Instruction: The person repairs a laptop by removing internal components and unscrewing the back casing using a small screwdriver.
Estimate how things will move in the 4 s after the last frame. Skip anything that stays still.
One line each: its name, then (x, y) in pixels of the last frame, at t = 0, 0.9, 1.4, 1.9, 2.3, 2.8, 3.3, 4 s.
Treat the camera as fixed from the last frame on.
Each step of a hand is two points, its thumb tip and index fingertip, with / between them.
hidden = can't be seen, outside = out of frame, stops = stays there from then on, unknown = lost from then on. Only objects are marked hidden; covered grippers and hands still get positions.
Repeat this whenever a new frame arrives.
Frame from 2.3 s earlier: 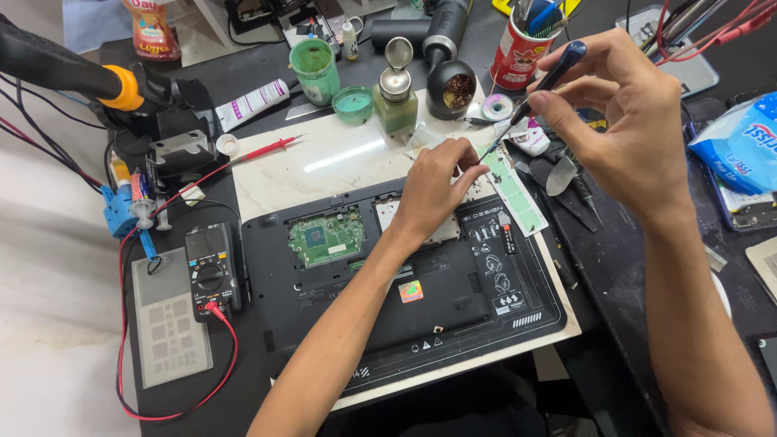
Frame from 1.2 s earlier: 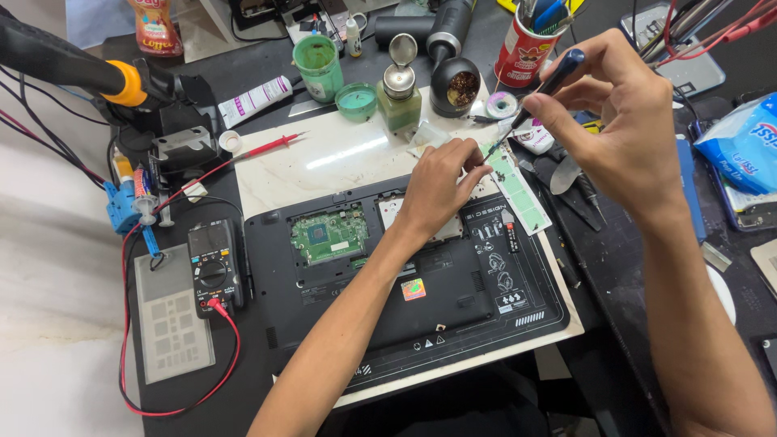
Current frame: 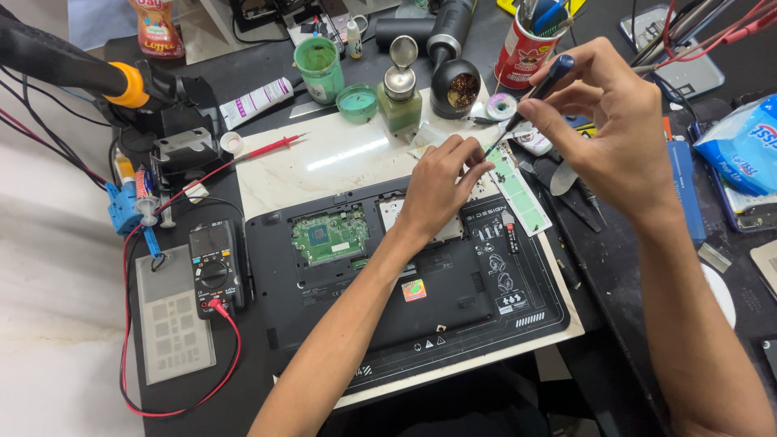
small screwdriver with dark blue handle: (529, 104) (534, 99) (564, 86) (531, 92) (306, 152) (175, 192) (161, 200) (145, 203)
left hand: (495, 168)/(477, 163) (493, 160)/(480, 156) (449, 174)/(447, 128) (250, 223)/(255, 207) (216, 234)/(219, 209) (211, 242)/(206, 210) stops
right hand: (525, 106)/(546, 88) (529, 105)/(546, 81) (582, 68)/(609, 44) (558, 67)/(570, 55) (322, 143)/(339, 94) (194, 190)/(168, 146) (173, 193)/(144, 152) (126, 194)/(125, 161)

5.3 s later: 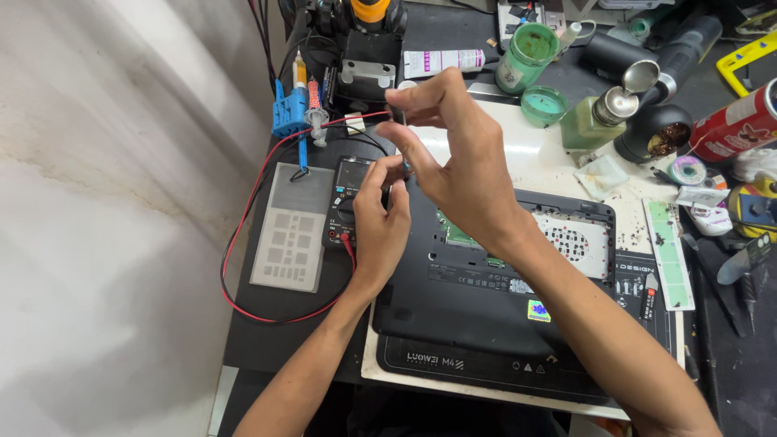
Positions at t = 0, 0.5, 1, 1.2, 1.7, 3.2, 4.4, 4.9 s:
small screwdriver with dark blue handle: (401, 124) (395, 124) (394, 129) (398, 124) (401, 132) hidden (747, 178) outside
left hand: (398, 184)/(407, 161) (399, 182)/(408, 160) (401, 183)/(404, 157) (402, 184)/(409, 161) (402, 182)/(413, 160) (422, 187)/(410, 166) (455, 212)/(458, 179) (554, 246)/(566, 225)
right hand: (384, 129)/(410, 100) (387, 135)/(402, 102) (390, 131)/(406, 106) (388, 133)/(406, 101) (396, 127)/(414, 105) (366, 170)/(368, 139) (727, 182)/(754, 159) outside

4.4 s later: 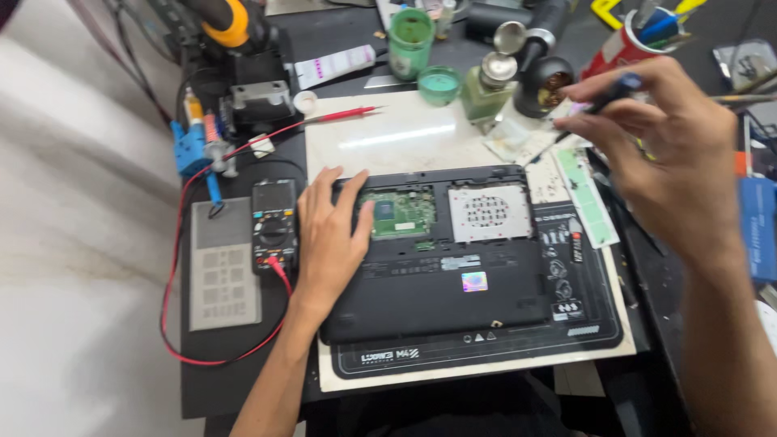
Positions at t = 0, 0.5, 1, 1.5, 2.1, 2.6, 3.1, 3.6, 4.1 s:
small screwdriver with dark blue handle: (583, 115) (674, 177) (679, 191) (713, 181) (709, 173) (729, 161) (762, 146) stops
left hand: (370, 205)/(363, 173) (469, 214)/(474, 191) (551, 186)/(565, 180) (566, 187)/(577, 178) (563, 183)/(574, 177) (577, 169)/(564, 166) stops
right hand: (570, 122)/(583, 96) (679, 187)/(687, 163) (690, 203)/(683, 177) (721, 190)/(729, 164) (720, 182)/(723, 157) (749, 168)/(762, 140) outside outside outside

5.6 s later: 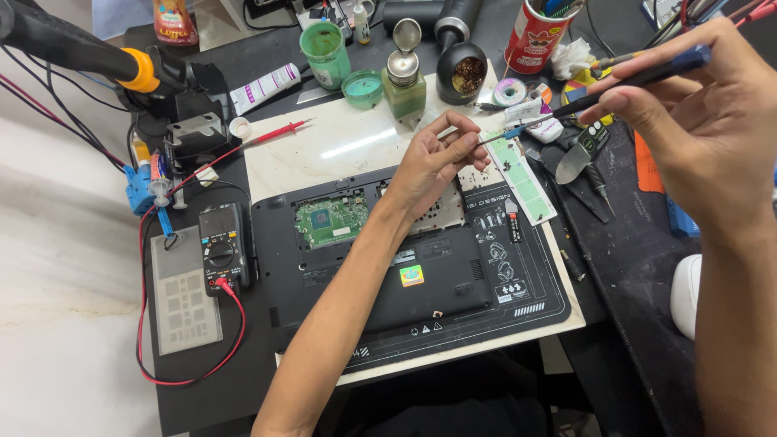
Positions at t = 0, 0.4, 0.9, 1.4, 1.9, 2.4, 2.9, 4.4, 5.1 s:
small screwdriver with dark blue handle: (590, 100) (587, 100) (589, 102) (591, 104) (585, 110) (552, 174) (574, 216) (513, 208) (494, 217)
black laptop: (368, 256) (368, 256) (368, 256) (368, 256) (368, 256) (368, 256) (368, 256) (332, 236) (330, 238)
left hand: (472, 139)/(472, 134) (470, 136)/(472, 132) (471, 137)/(472, 133) (472, 138)/(473, 132) (480, 146)/(487, 140) (471, 124)/(492, 138) (454, 167)/(450, 147) (386, 137)/(354, 135) (386, 138)/(354, 135)
right hand: (611, 84)/(635, 64) (607, 86)/(629, 63) (608, 87)/(638, 68) (609, 82)/(646, 78) (597, 94)/(629, 79) (554, 183)/(574, 149) (585, 232)/(591, 191) (520, 225)/(520, 191) (499, 233)/(497, 206)

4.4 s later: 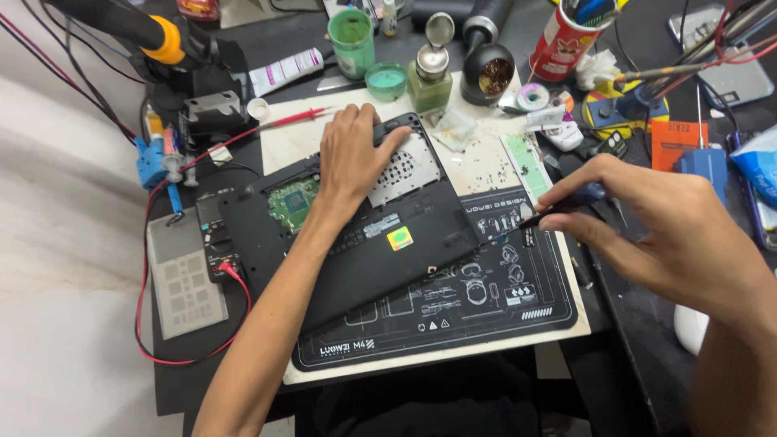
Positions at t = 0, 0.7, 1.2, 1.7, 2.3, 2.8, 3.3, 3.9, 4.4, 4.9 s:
small screwdriver with dark blue handle: (544, 215) (523, 223) (535, 227) (574, 224) (590, 211) (592, 209) (580, 209) (577, 216) (648, 167) (643, 155)
black laptop: (346, 227) (344, 229) (349, 223) (380, 211) stops
left hand: (408, 132)/(375, 127) (408, 133)/(374, 127) (413, 129)/(380, 124) (446, 126)/(415, 109) (540, 231)/(541, 185) (556, 237)/(573, 222) (552, 235)/(559, 225) (547, 237)/(560, 236) (509, 183)/(511, 163) (527, 164)/(532, 158)
right hand: (549, 233)/(552, 199) (527, 239)/(527, 212) (548, 249)/(533, 216) (564, 243)/(597, 223) (540, 212)/(574, 211) (578, 226)/(581, 192) (562, 237)/(569, 201) (575, 249)/(554, 219) (650, 179)/(653, 147) (649, 165)/(645, 144)

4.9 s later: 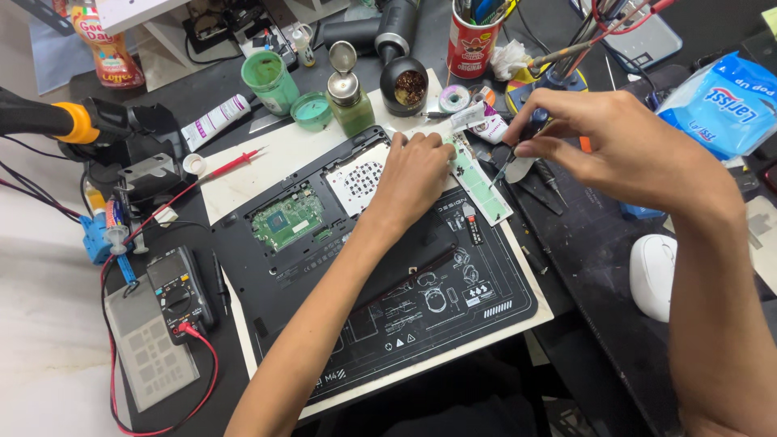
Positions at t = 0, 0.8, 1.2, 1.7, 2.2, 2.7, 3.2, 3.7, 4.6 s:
small screwdriver with dark blue handle: (518, 146) (511, 147) (514, 136) (554, 89) (565, 79) (560, 84) (528, 98) (434, 202) (225, 365)
left hand: (445, 167)/(449, 161) (452, 162)/(459, 158) (467, 169)/(455, 148) (456, 148)/(461, 154) (436, 140)/(446, 149) (433, 144)/(443, 152) (407, 169)/(415, 175) (297, 264)/(313, 257) (189, 305)/(236, 285)
right hand: (525, 154)/(518, 135) (519, 153)/(512, 134) (522, 142)/(519, 120) (572, 81)/(578, 58) (582, 62)/(599, 40) (577, 62)/(593, 46) (553, 81)/(569, 66) (473, 189)/(469, 184) (251, 360)/(217, 355)

